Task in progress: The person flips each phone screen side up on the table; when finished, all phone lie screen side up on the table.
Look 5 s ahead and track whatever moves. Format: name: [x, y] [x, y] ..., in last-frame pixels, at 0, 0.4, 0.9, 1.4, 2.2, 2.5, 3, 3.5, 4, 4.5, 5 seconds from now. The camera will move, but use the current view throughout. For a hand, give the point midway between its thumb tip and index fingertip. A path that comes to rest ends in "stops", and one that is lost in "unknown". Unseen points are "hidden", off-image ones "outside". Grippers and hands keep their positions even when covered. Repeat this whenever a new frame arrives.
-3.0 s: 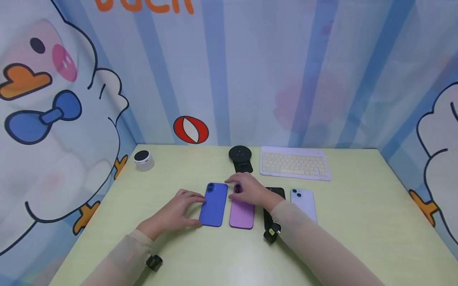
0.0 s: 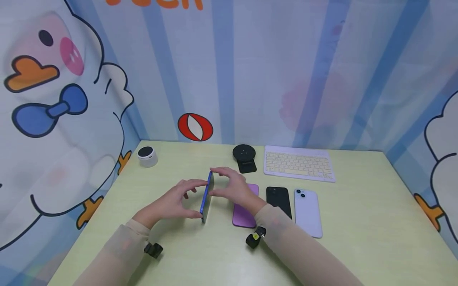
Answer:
left hand: [207, 194] [202, 194] [198, 197] [200, 200] [202, 201] [209, 196] [230, 202] [236, 206] stops
right hand: [211, 178] [212, 184] [215, 188] [219, 188] [222, 189] [233, 189] [250, 187] [253, 190] [253, 191] [253, 189] [253, 185]

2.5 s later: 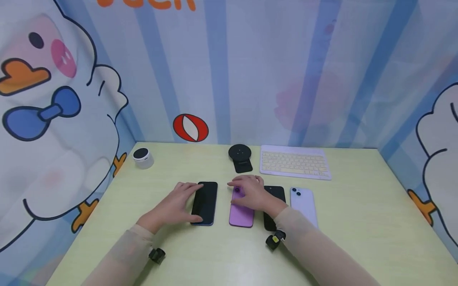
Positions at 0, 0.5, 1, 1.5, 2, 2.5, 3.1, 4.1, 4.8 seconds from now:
pink phone: [242, 206] [242, 206] [242, 205] [242, 205] [242, 204] [242, 202] [242, 201] [235, 201] [233, 202]
left hand: [206, 197] [226, 202] [232, 206] [233, 206] [233, 206] [234, 206] [238, 205] [233, 197] [227, 199]
right hand: [229, 188] [246, 187] [250, 189] [250, 190] [250, 189] [249, 184] [246, 182] [236, 181] [239, 187]

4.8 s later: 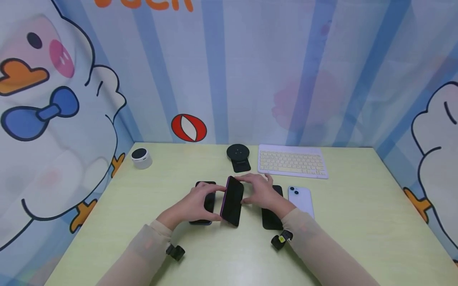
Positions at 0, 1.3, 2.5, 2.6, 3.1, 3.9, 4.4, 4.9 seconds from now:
black phone: [273, 207] [273, 207] [273, 207] [274, 206] [271, 206] [268, 204] [266, 202] [260, 202]
left hand: [225, 198] [225, 203] [259, 207] [260, 208] [259, 207] [258, 207] [262, 205] [256, 198]
right hand: [237, 186] [244, 189] [276, 189] [277, 190] [276, 190] [275, 187] [268, 184] [259, 182]

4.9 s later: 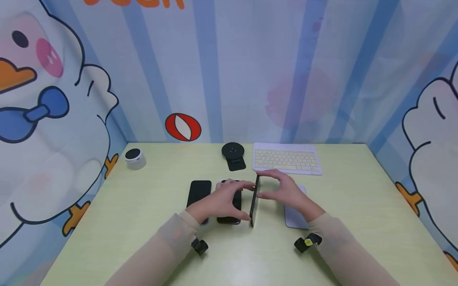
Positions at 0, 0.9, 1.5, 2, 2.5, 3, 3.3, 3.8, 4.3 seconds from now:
left hand: [251, 196] [245, 197] [248, 201] [250, 201] [253, 199] [275, 206] [280, 206] stops
right hand: [254, 181] [259, 188] [264, 189] [265, 188] [273, 186] [292, 186] [297, 189] [299, 191] [299, 193]

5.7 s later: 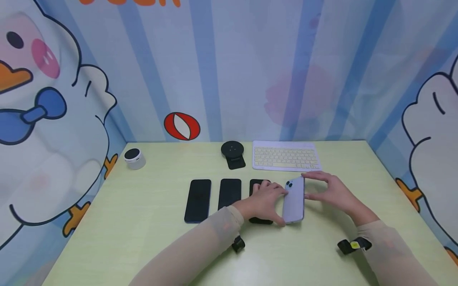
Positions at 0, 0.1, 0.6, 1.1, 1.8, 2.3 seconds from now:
pale lavender phone: [294, 200] [293, 199] [289, 197] [285, 197] [283, 198] [289, 201]
left hand: [282, 202] [282, 202] [283, 198] [281, 194] [274, 193] [277, 199]
right hand: [297, 181] [295, 181] [289, 178] [283, 177] [284, 184] [293, 186]

